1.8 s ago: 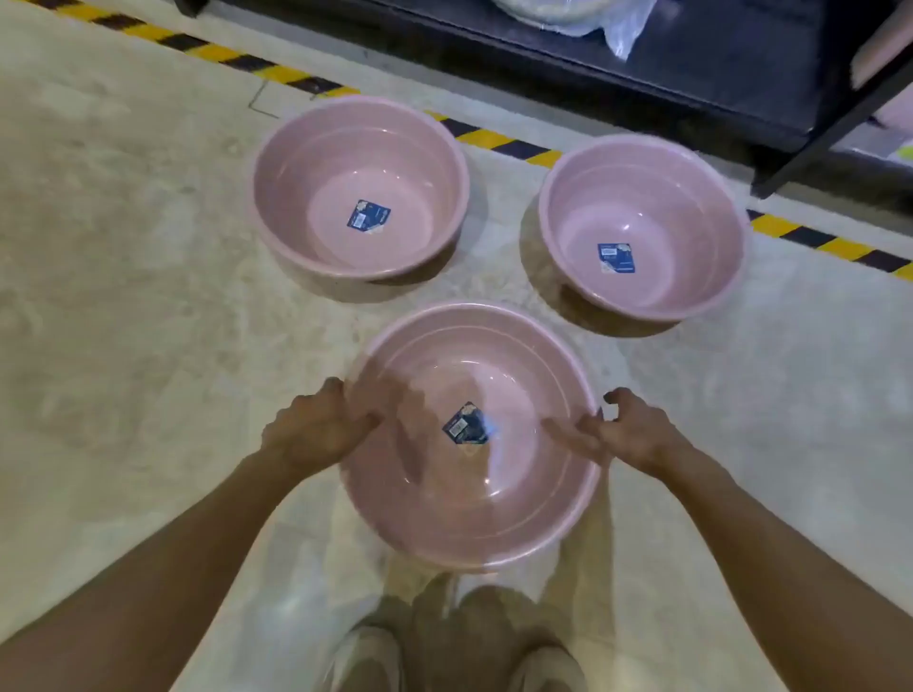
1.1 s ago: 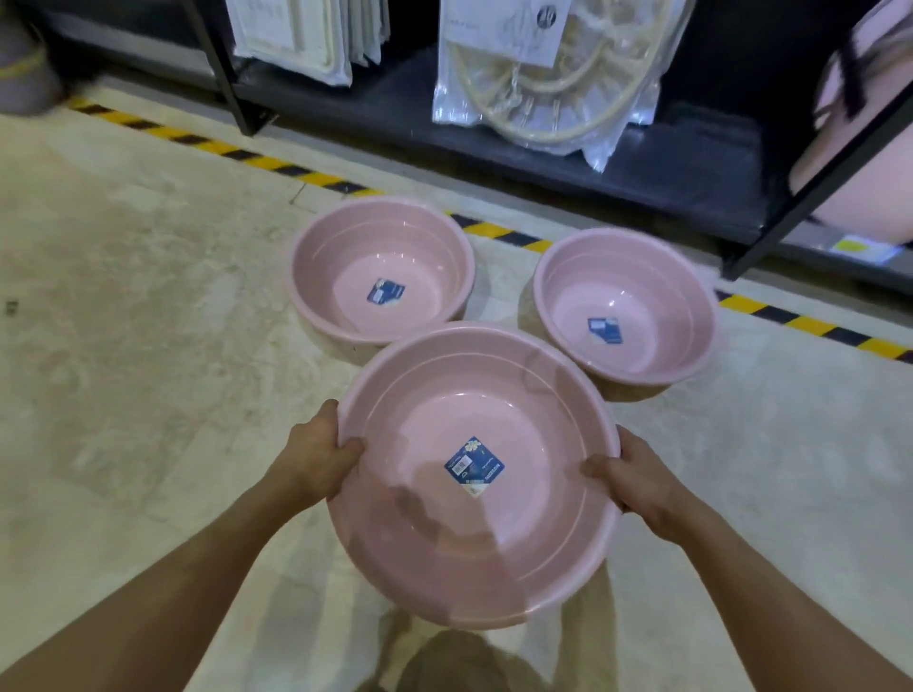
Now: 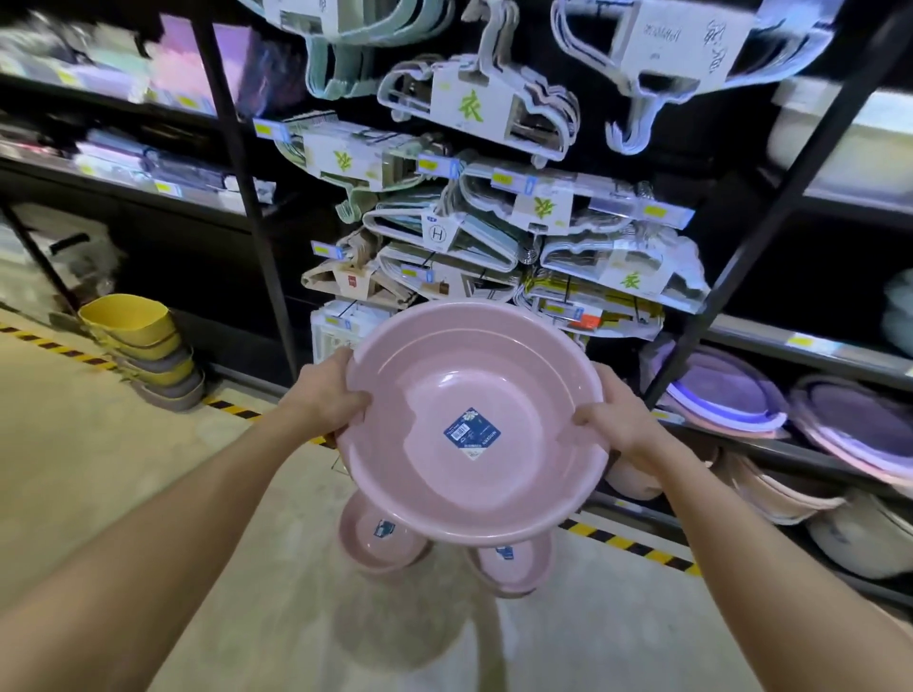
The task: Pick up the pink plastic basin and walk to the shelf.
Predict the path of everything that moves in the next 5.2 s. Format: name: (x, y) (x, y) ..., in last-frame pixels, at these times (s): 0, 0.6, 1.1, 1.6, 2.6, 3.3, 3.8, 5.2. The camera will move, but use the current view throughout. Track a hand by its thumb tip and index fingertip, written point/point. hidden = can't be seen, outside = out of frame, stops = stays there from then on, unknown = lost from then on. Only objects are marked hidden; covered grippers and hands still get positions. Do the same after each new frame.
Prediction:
pink plastic basin: (474, 422) (338, 394) (291, 357) (349, 352) (385, 513) (384, 526) (388, 520) (445, 329)
left hand: (363, 399)/(357, 369) (235, 388)/(222, 364) (209, 338)/(206, 323) (296, 331)/(290, 321) (359, 486)/(357, 478) (359, 498)/(356, 490) (366, 490)/(362, 481) (413, 277)/(429, 274)
right hand: (574, 415)/(578, 365) (434, 376)/(432, 334) (379, 356)/(386, 325) (417, 365)/(427, 340) (422, 527)/(433, 519) (417, 545)/(429, 539) (421, 536)/(435, 531) (511, 365)/(533, 364)

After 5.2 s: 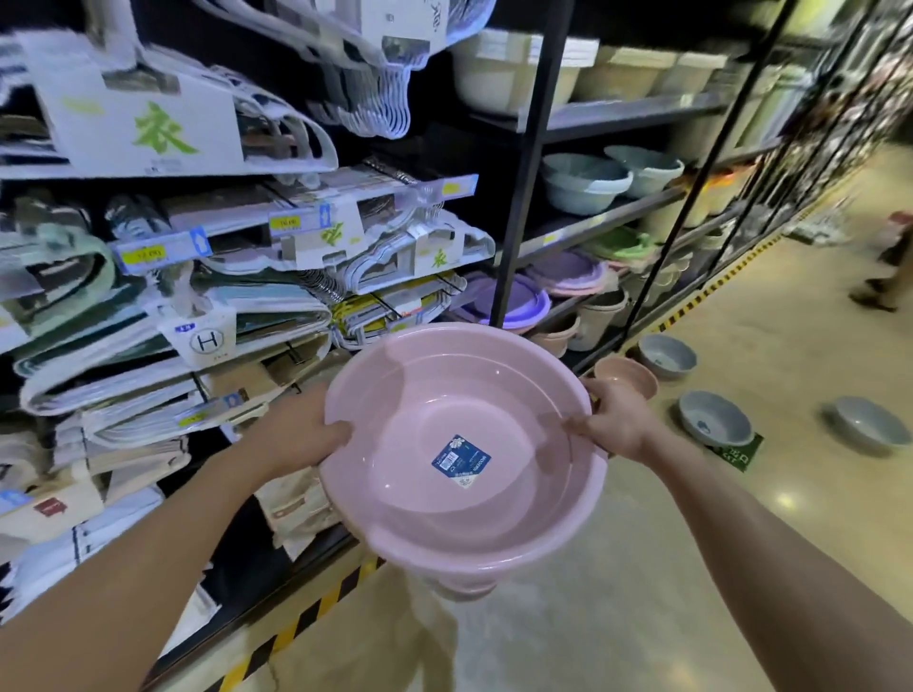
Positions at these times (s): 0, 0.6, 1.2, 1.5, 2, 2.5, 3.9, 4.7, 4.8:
pink plastic basin: (464, 451) (536, 425) (518, 390) (512, 412) (483, 498) (471, 537) (498, 500) (657, 366) (675, 359)
left hand: (350, 430)/(352, 407) (443, 408)/(434, 393) (456, 366)/(441, 362) (452, 395)/(444, 388) (434, 490)/(426, 484) (431, 524)/(425, 519) (454, 482)/(448, 476) (592, 326)/(587, 323) (609, 318)/(602, 313)
right hand: (564, 422)/(568, 403) (630, 407)/(637, 390) (594, 380)/(603, 373) (576, 402)/(581, 394) (524, 487)/(532, 479) (512, 525)/(516, 515) (543, 497)/(549, 487) (744, 377)/(743, 369) (765, 370)/(762, 360)

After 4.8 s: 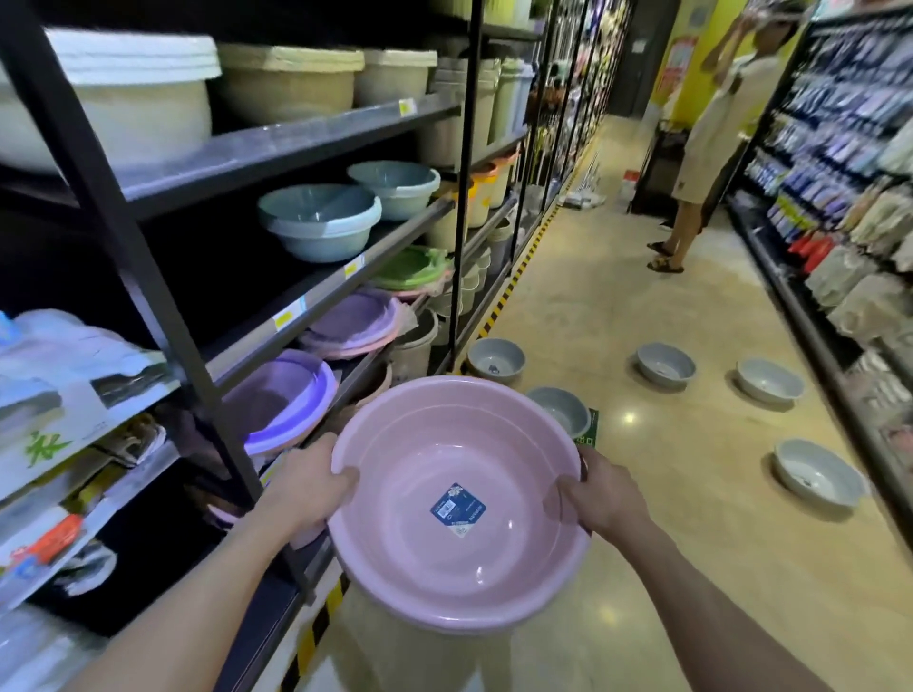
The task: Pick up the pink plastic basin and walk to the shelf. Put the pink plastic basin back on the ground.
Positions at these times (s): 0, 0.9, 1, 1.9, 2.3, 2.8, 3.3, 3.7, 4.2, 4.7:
pink plastic basin: (458, 502) (480, 351) (482, 341) (486, 330) (475, 379) (468, 405) (465, 401) (465, 404) (466, 407) (468, 397)
left hand: (350, 472)/(343, 460) (414, 341)/(406, 341) (419, 332)/(410, 336) (445, 328)/(442, 326) (443, 376)/(441, 378) (436, 400)/(433, 403) (435, 396)/(432, 395) (436, 399)/(433, 397) (438, 402)/(431, 403) (439, 388)/(431, 390)
right hand: (567, 480)/(561, 455) (552, 351)/(558, 357) (551, 341)/(557, 348) (526, 337)/(533, 338) (508, 382)/(513, 383) (500, 400)/(504, 400) (496, 396)/(500, 396) (496, 400)/(500, 401) (497, 404)/(502, 406) (506, 394)/(511, 394)

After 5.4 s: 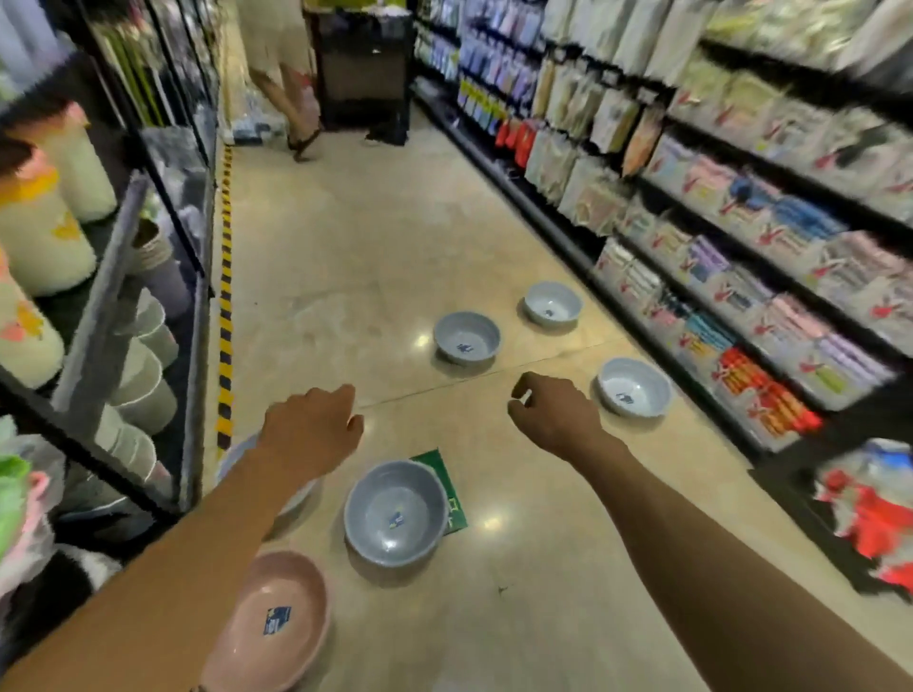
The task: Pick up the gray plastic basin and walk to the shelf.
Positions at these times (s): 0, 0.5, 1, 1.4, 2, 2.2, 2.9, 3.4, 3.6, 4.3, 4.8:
gray plastic basin: (633, 388) (633, 388) (633, 388) (633, 388) (633, 388) (633, 388) (633, 388) (640, 389) (654, 365) (723, 193) (708, 170)
left hand: (361, 405)/(342, 402) (709, 339)/(681, 327) (760, 308)/(739, 299) (745, 264)/(727, 260) (735, 236)/(720, 237) (712, 249)/(697, 250) (629, 345)/(617, 341) (609, 369)/(604, 364) (620, 347)/(615, 342) (677, 173)/(666, 173) (665, 151)/(660, 150)
right hand: (510, 397)/(516, 391) (872, 400)/(869, 394) (893, 376)/(897, 375) (859, 310)/(861, 312) (809, 268)/(812, 273) (790, 274)/(791, 280) (688, 380)/(697, 385) (671, 400)/(680, 395) (688, 378)/(696, 373) (771, 196)/(778, 195) (749, 168)/(752, 171)

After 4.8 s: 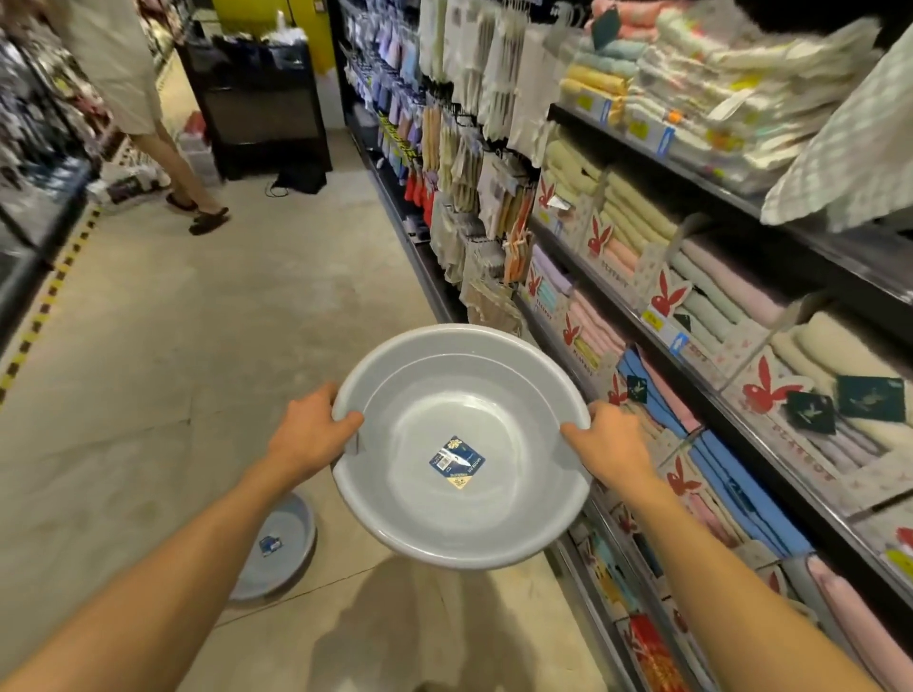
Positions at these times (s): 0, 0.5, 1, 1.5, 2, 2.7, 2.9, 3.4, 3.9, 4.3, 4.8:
gray plastic basin: (462, 445) (426, 386) (410, 388) (414, 445) (416, 456) (417, 463) (417, 464) (414, 459) (377, 335) (344, 211) (280, 232)
left hand: (354, 414)/(348, 407) (343, 368)/(338, 364) (354, 385)/(352, 381) (369, 441)/(370, 439) (371, 452)/(369, 447) (373, 461)/(369, 456) (373, 462)/(370, 467) (370, 456)/(369, 460) (312, 334)/(312, 340) (242, 207)/(244, 218) (172, 248)/(173, 259)
right hand: (563, 429)/(574, 428) (504, 365)/(513, 365) (461, 370)/(467, 371) (451, 422)/(453, 419) (451, 434)/(453, 429) (451, 443)/(454, 436) (451, 444)/(455, 438) (448, 438)/(451, 432) (425, 307)/(421, 306) (406, 178)/(400, 179) (329, 183)/(321, 185)

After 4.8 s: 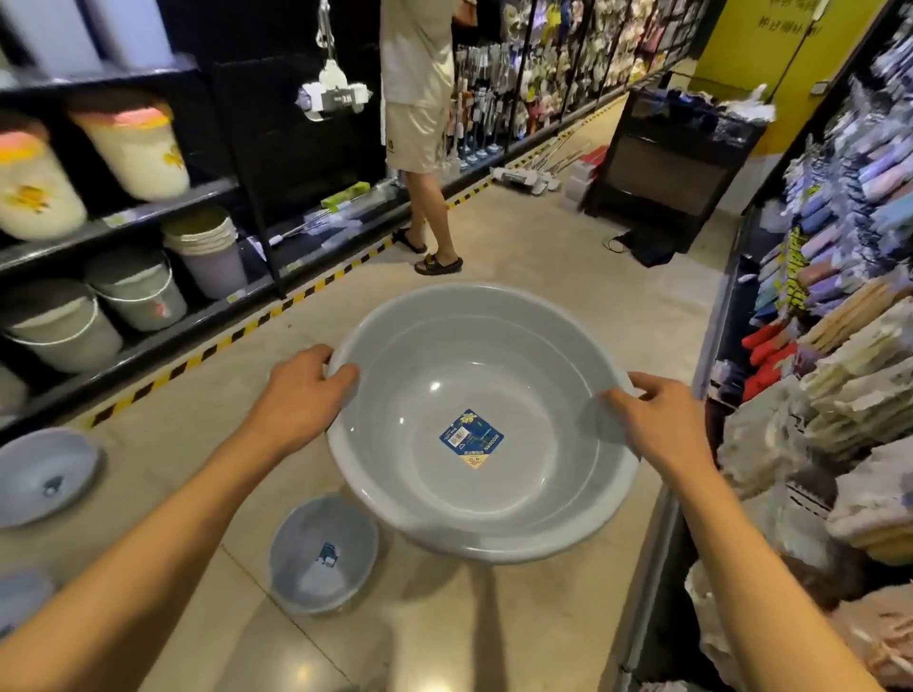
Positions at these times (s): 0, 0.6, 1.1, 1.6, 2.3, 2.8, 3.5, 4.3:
gray plastic basin: (482, 421) (237, 380) (230, 419) (295, 491) (327, 549) (326, 552) (175, 454) (3, 345)
left hand: (355, 361)/(352, 369) (77, 412)/(80, 415) (116, 486)/(115, 500) (233, 548)/(231, 558) (283, 594)/(281, 606) (281, 598)/(279, 607) (68, 537)/(55, 549) outside
right hand: (609, 394)/(596, 388) (322, 301)/(315, 292) (279, 344)/(268, 339) (319, 435)/(315, 431) (346, 502)/(343, 498) (342, 504)/(342, 499) (210, 375)/(204, 369) (64, 233)/(63, 234)

